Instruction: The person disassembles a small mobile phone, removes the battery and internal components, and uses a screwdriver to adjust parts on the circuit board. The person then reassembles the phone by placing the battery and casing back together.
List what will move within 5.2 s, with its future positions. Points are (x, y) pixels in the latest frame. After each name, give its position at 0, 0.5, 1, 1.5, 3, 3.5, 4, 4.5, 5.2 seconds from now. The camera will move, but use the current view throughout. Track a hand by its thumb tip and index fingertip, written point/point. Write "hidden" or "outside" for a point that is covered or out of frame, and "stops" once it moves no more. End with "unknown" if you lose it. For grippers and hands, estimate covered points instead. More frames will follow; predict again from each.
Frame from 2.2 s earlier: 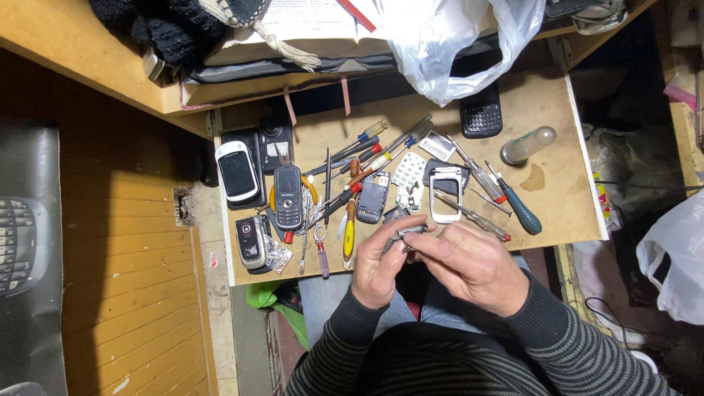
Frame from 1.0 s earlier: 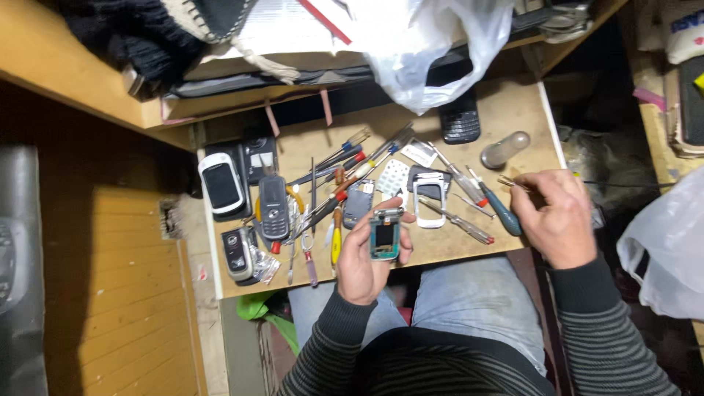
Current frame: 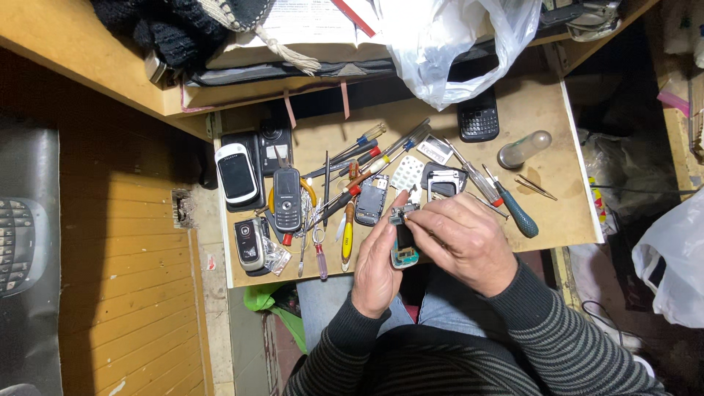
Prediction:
left hand: (389, 226)/(399, 192) (384, 225)/(396, 193) (383, 226)/(403, 201) (399, 230)/(412, 203) (397, 231)/(405, 209) (401, 236)/(409, 213) (401, 236)/(409, 215) (397, 239)/(408, 217) (403, 234)/(408, 214)
right hand: (409, 222)/(407, 218) (410, 228)/(409, 221) (417, 235)/(409, 228) (417, 226)/(418, 207) (409, 221)/(405, 212) (413, 227)/(410, 218) (410, 233)/(413, 219) (411, 231)/(411, 217) (414, 223)/(411, 217)

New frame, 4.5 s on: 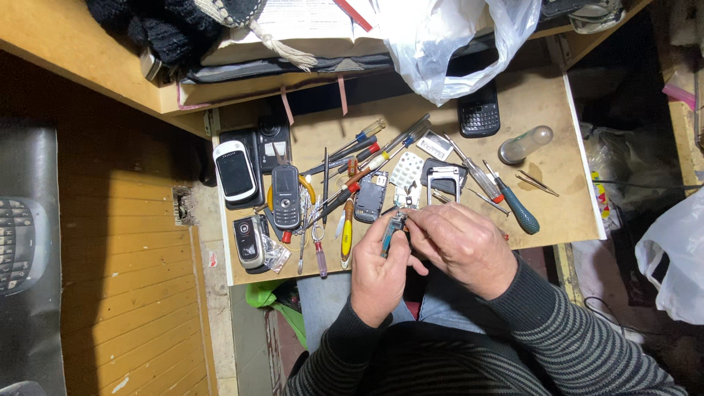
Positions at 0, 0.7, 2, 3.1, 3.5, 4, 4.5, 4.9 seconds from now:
left hand: (396, 237)/(406, 215) (401, 233)/(407, 213) (383, 225)/(400, 199) (382, 225)/(397, 208) (377, 220)/(386, 206) (380, 217)/(395, 222) (375, 212)/(383, 218) (375, 211)/(385, 205)
right hand: (409, 229)/(408, 215) (412, 222)/(409, 215) (418, 217)/(415, 215) (412, 217)/(405, 217) (410, 228)/(407, 227) (403, 236)/(397, 236) (402, 243)/(399, 240) (407, 253)/(405, 248)

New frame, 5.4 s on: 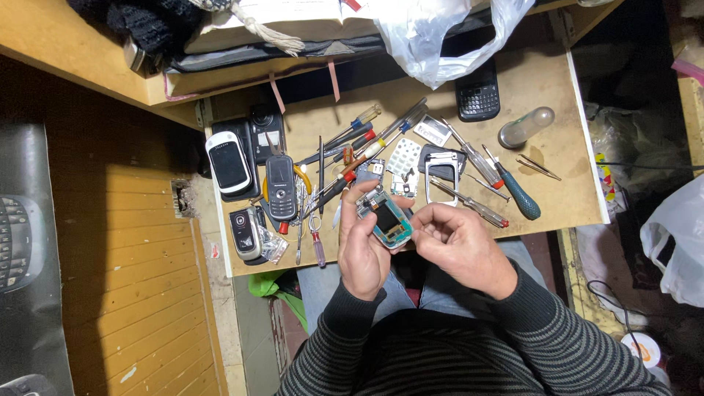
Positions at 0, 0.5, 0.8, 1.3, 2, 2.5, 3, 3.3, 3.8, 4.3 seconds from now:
opened phone with green circuit board: (386, 218) (383, 217) (385, 215) (387, 208) stops
screwdriver with smoky clear handle and red end: (471, 202) (471, 202) (471, 202) (471, 202) (471, 202) (471, 202) (471, 202) (483, 205) (474, 236) (459, 229)
left hand: (374, 217)/(372, 184) (370, 210)/(374, 181) (368, 208)/(375, 177) (365, 206)/(380, 175) (367, 204)/(380, 174) (357, 198)/(376, 194) (363, 202)/(372, 173) (368, 206)/(371, 172) (362, 202)/(382, 174) (362, 203)/(385, 177)
right hand: (411, 238)/(408, 234) (400, 238)/(397, 236) (404, 235)/(403, 238) (421, 223)/(419, 229) (526, 198)/(527, 190) (516, 201)/(525, 187) (522, 196)/(529, 185) (485, 218)/(490, 204) (481, 243)/(477, 224) (469, 238)/(460, 217)

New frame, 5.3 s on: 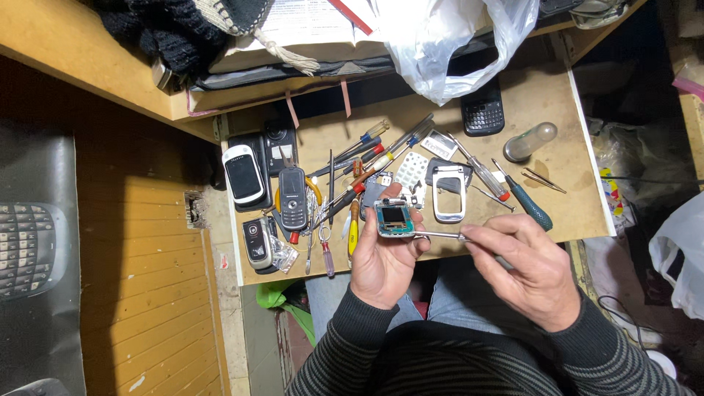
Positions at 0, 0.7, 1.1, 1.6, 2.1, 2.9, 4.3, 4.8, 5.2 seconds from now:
screwdriver with smoky clear handle and red end: (465, 236) (464, 243) (466, 244) (469, 247) (470, 247) (467, 249) (463, 256) stops
left hand: (369, 210)/(397, 189) (371, 214)/(386, 185) (374, 217)/(382, 186) (375, 219)/(379, 186) (377, 222)/(374, 184) (382, 224)/(372, 186) (376, 223)/(373, 187) (377, 227)/(363, 188) (376, 232)/(359, 194)
right hand: (473, 246)/(467, 229) (471, 251)/(468, 233) (474, 249)/(470, 234) (477, 253)/(472, 239) (479, 255)/(475, 238) (474, 264)/(471, 241) (468, 266)/(468, 247) stops

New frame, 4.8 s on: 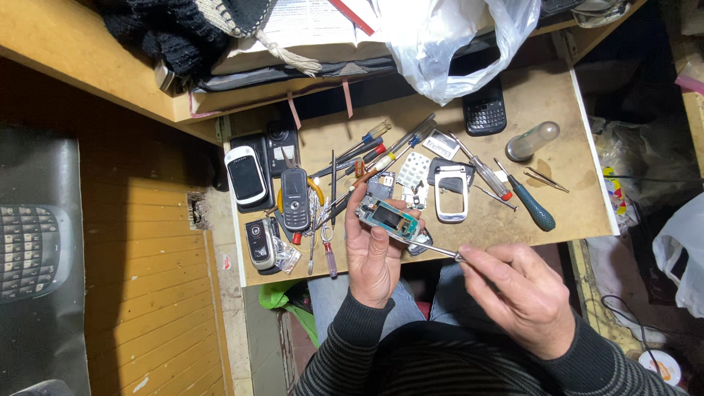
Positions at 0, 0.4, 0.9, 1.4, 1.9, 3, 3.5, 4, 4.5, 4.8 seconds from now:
opened phone with green circuit board: (388, 219) (388, 218) (392, 220) (399, 222) (401, 223) (403, 228) (391, 241) (383, 244) stops
screwdriver with smoky clear handle and red end: (460, 257) (460, 255) (456, 251) (450, 252) (448, 248) (444, 256) (470, 243) (460, 232) (462, 235) (463, 239)
left hand: (378, 228)/(364, 189) (377, 233)/(360, 195) (390, 240)/(368, 205) (396, 242)/(378, 208) (396, 242)/(378, 203) (400, 246)/(383, 207) (374, 239)/(383, 192) (368, 225)/(395, 209) stops
right hand: (467, 268)/(467, 248) (466, 263)/(465, 246) (464, 262)/(463, 241) (456, 261)/(455, 244) (457, 258)/(455, 240) (447, 269)/(447, 249) (472, 256)/(473, 237) (469, 243)/(464, 225) (471, 245)/(465, 226) (472, 249)/(468, 230)

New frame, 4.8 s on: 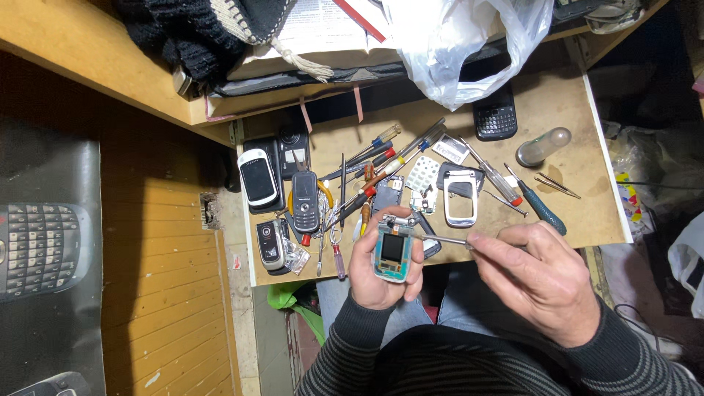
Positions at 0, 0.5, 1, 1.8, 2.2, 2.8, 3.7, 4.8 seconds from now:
opened phone with green circuit board: (393, 250) (394, 250) (388, 241) (389, 241) (388, 242) (381, 241) (392, 244) (398, 250)
screwdriver with smoky clear handle and red end: (471, 243) (471, 245) (456, 257) (453, 259) (452, 258) (450, 265) (473, 260) (474, 236)
left hand: (379, 231)/(406, 216) (380, 229)/(405, 214) (377, 223)/(400, 210) (375, 219)/(398, 211) (376, 220)/(400, 211) (361, 223)/(388, 208) (370, 233)/(394, 209) (373, 237)/(400, 214)
right hand: (480, 254)/(476, 234) (478, 254)/(476, 238) (462, 265)/(457, 249) (462, 267)/(454, 248) (459, 268)/(455, 253) (453, 276)/(452, 260) (479, 272)/(474, 254) (487, 251)/(478, 229)

